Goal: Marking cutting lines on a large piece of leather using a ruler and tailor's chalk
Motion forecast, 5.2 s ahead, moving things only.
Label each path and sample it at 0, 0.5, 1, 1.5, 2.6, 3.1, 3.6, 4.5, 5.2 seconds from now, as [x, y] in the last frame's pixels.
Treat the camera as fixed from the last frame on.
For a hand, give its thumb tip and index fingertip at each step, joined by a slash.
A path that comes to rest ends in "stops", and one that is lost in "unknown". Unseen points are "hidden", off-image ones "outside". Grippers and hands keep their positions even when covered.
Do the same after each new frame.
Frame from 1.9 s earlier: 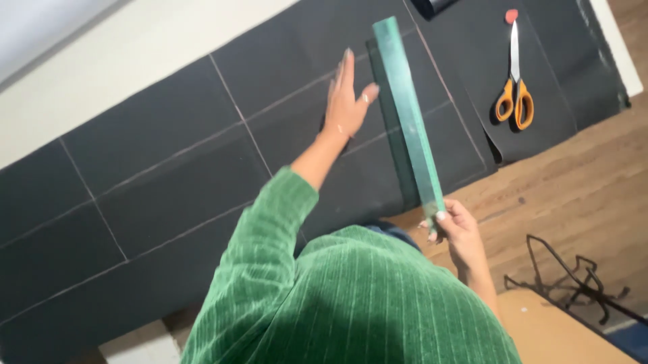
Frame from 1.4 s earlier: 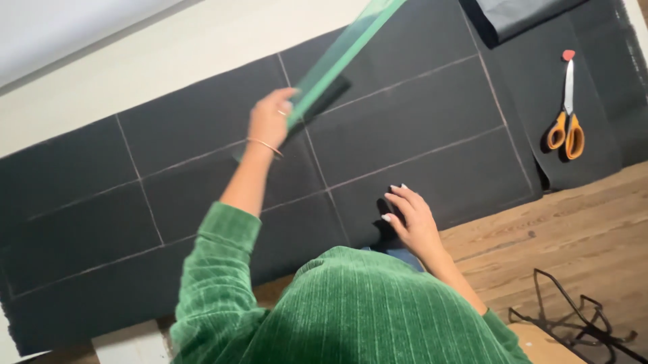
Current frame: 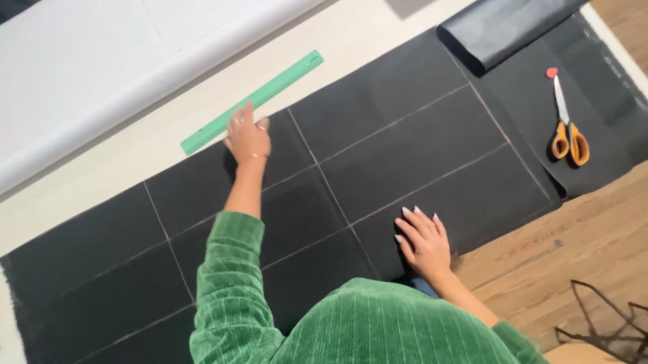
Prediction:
orange-handled scissors: [565, 121] [565, 121] [566, 115] [575, 115] [621, 87] [610, 90] [626, 69] outside outside
folded black leather flap: [506, 28] [506, 28] [506, 28] [506, 28] [520, 22] hidden hidden hidden hidden
left hand: [264, 119]/[248, 102] [254, 117]/[227, 113] [470, 121]/[448, 99] [473, 121]/[454, 103] [499, 71]/[496, 58] unknown
right hand: [398, 234]/[396, 219] [477, 210]/[473, 195] [573, 148]/[572, 131] [582, 143]/[588, 116] [644, 105]/[643, 91] [627, 115]/[625, 99] [643, 88]/outside [620, 155]/[609, 121] [625, 151]/[630, 128]

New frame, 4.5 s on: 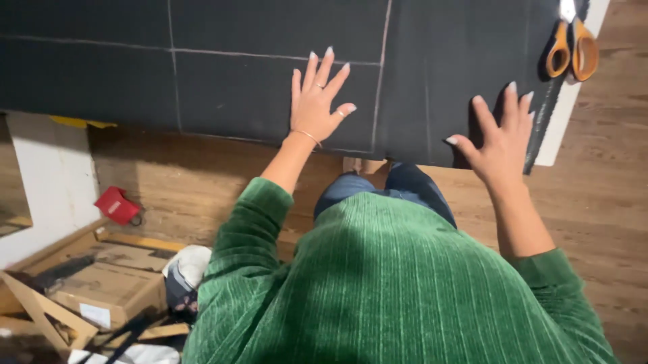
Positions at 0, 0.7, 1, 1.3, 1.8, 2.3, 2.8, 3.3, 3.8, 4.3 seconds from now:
left hand: [351, 108]/[348, 69] [365, 119]/[378, 89] [389, 122]/[406, 90] [396, 137]/[410, 96] [392, 142]/[404, 94] [390, 147]/[402, 102] stops
right hand: [451, 140]/[477, 101] [463, 142]/[487, 120] [464, 142]/[493, 121] [461, 141]/[500, 110] [462, 124]/[491, 101] [457, 127]/[485, 99] [453, 131]/[478, 105] [454, 128]/[477, 102] [455, 130]/[474, 106] [458, 126]/[468, 103]

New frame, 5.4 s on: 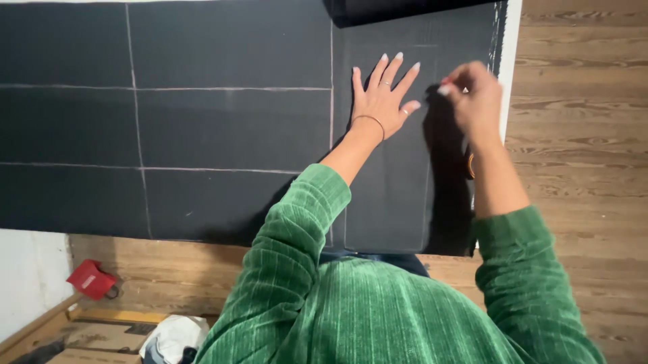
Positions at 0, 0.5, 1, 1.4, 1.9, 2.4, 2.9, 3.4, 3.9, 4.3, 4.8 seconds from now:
red tailor's chalk: [446, 83] [437, 42] [435, 41] [435, 41] [441, 44] [419, 43] [389, 41] [346, 40] [458, 53] [427, 42] [379, 42]
left hand: [415, 102]/[416, 65] [418, 106]/[413, 63] [415, 107]/[412, 65] [416, 107]/[412, 66] [416, 108]/[412, 67] [416, 108]/[411, 69] [413, 107]/[408, 68] [409, 109]/[403, 79] [416, 108]/[414, 64] [415, 107]/[412, 65] [414, 108]/[406, 71]
right hand: [445, 87]/[447, 82] [445, 39]/[439, 39] [442, 39]/[437, 38] [443, 42]/[437, 39] [448, 43]/[442, 40] [429, 40]/[420, 40] [397, 35]/[391, 36] [354, 39]/[348, 38] [460, 55]/[461, 51] [434, 41]/[433, 40] [385, 39]/[384, 40]

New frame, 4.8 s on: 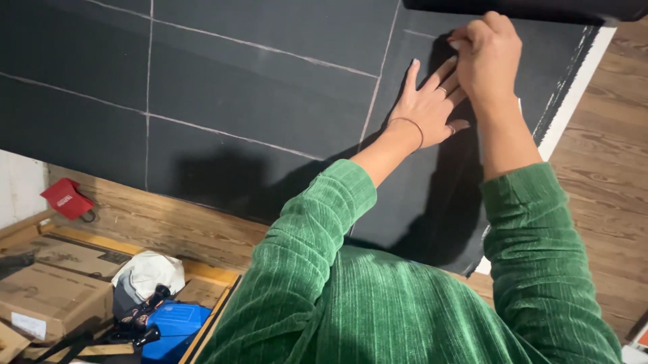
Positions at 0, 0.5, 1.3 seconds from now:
red tailor's chalk: [451, 39] [528, 62] [534, 88]
left hand: [467, 123]/[471, 80] [468, 121]/[481, 75] [471, 121]/[488, 75]
right hand: [459, 38]/[458, 38] [533, 64]/[535, 61] [537, 89]/[542, 86]

